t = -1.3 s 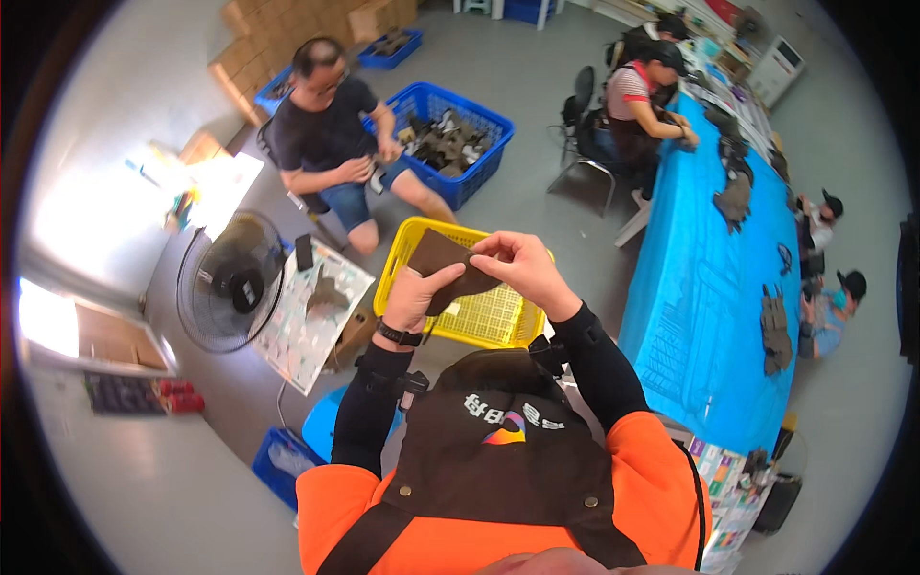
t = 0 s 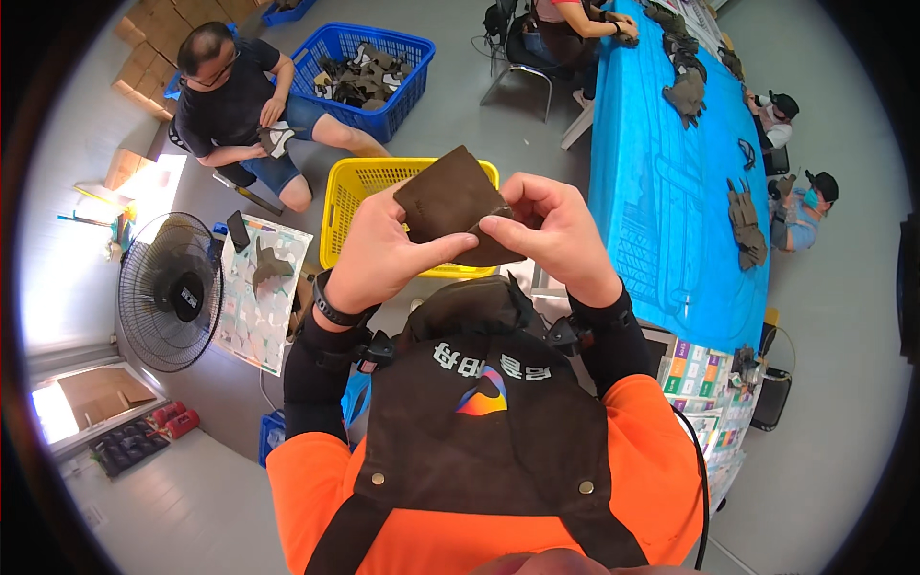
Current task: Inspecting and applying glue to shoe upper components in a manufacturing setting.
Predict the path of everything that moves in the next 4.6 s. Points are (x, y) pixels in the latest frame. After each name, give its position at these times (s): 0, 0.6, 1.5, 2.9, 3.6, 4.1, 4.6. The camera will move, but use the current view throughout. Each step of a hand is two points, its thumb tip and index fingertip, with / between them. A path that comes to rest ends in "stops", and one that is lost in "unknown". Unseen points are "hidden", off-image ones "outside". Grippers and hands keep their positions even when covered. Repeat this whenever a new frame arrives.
olive-brown shoe upper piece: (453, 206) (453, 218) (475, 120) (411, 205) (402, 220) stops
left hand: (471, 244)/(466, 200) (467, 270)/(452, 204) (477, 250)/(480, 229) (419, 215)/(437, 215) (423, 239)/(429, 239) (437, 239)/(441, 250) (441, 232)/(443, 254)
right hand: (489, 222)/(507, 222) (504, 244)/(512, 234) (491, 161)/(495, 169) (545, 198)/(543, 176) (456, 226)/(452, 214) (467, 236)/(464, 227) (467, 235)/(463, 224)

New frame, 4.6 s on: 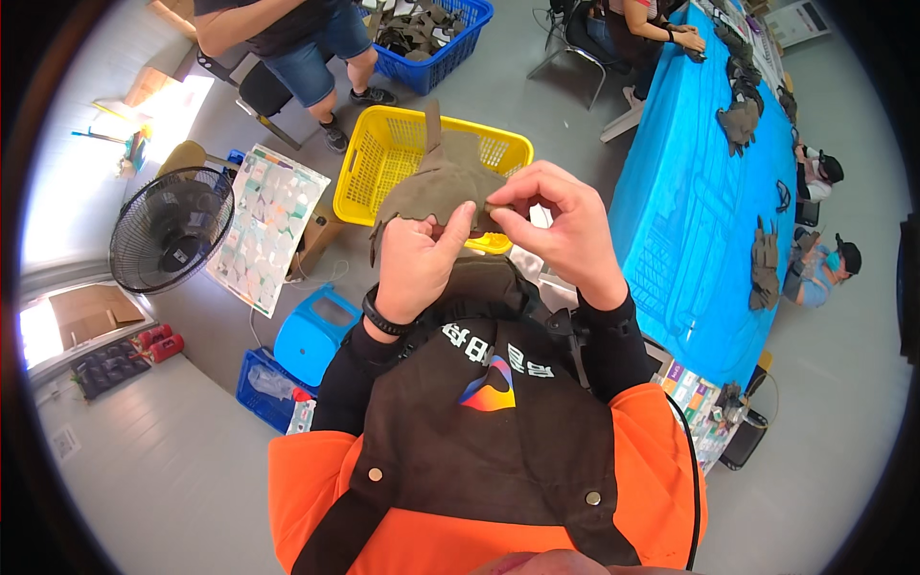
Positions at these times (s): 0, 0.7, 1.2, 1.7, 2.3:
olive-brown shoe upper piece: (438, 184) (440, 177) (441, 179) (458, 184) (450, 176)
left hand: (472, 209)/(469, 231) (466, 204)/(458, 226) (460, 205)/(450, 239) (469, 206)/(468, 221) (468, 188)/(476, 202)
right hand: (500, 219)/(499, 207) (495, 214)/(495, 200) (500, 216)/(501, 203) (537, 217)/(521, 187) (532, 213)/(536, 207)

